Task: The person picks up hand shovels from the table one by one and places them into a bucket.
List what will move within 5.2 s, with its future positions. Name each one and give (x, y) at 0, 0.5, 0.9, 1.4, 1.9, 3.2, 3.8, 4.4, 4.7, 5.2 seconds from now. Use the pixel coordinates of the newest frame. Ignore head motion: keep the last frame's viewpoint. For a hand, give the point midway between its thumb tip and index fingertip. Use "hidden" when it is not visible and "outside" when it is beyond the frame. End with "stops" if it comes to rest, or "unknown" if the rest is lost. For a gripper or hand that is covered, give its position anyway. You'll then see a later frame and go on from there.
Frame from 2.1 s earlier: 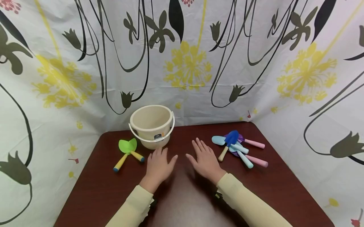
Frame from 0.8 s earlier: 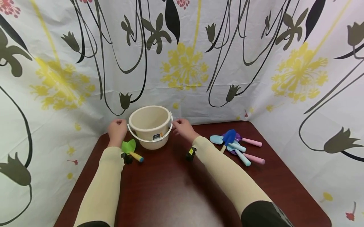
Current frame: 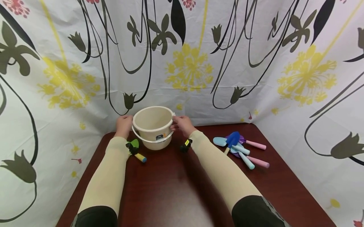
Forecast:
cream plastic bucket: (154, 127) (154, 127) (155, 127) (162, 128) (171, 133) (183, 147) stops
left hand: (135, 117) (136, 118) (138, 118) (145, 119) (153, 126) (163, 142) stops
right hand: (176, 118) (175, 118) (177, 118) (185, 117) (194, 122) (206, 133) stops

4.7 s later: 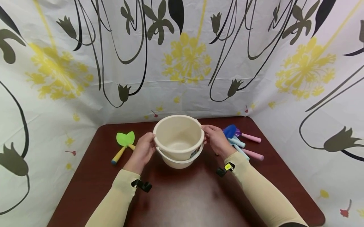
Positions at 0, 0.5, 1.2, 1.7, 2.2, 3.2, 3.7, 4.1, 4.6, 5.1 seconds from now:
right hand: (204, 127) (204, 127) (212, 138) (222, 145) (223, 149) (221, 149) (222, 150) (224, 149) (227, 146) (228, 142)

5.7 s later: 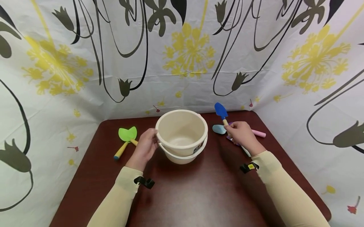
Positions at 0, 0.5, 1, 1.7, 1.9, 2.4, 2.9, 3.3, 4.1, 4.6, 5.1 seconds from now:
dark blue shovel with wooden handle: (224, 119) (219, 115) (215, 115) (205, 121) (203, 122) (199, 123) (193, 126) (190, 129) (184, 133) (181, 136) (180, 139)
right hand: (229, 130) (229, 128) (224, 128) (219, 131) (217, 132) (215, 131) (209, 131) (204, 132) (199, 133) (195, 134) (193, 137)

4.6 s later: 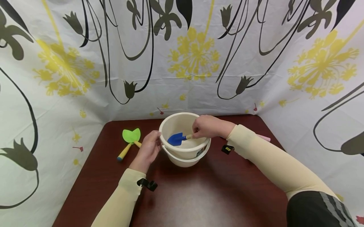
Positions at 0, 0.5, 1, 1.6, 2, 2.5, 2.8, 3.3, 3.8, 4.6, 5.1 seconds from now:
dark blue shovel with wooden handle: (184, 138) (183, 141) (184, 144) (185, 145) stops
right hand: (198, 137) (197, 139) (196, 142) (200, 141) (199, 142) (201, 142) (202, 142) (195, 137) (208, 125) (231, 133) (240, 135)

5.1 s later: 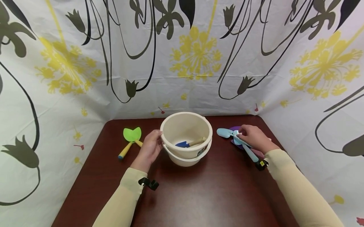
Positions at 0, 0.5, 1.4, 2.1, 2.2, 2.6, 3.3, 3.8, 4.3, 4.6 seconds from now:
right hand: (241, 135) (244, 136) (247, 140) (246, 140) (246, 140) (246, 140) (245, 139) (243, 137) stops

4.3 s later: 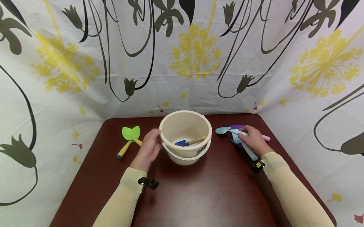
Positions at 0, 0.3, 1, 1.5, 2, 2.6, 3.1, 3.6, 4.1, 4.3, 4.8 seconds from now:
light blue shovel: (232, 131) (232, 130) (230, 128) (231, 123) (230, 116) (226, 112) (221, 113) (212, 117) (202, 122) (198, 124) (194, 128)
right hand: (242, 134) (242, 133) (242, 131) (243, 126) (243, 119) (240, 116) (236, 116) (226, 120) (216, 123) (212, 125) (207, 127)

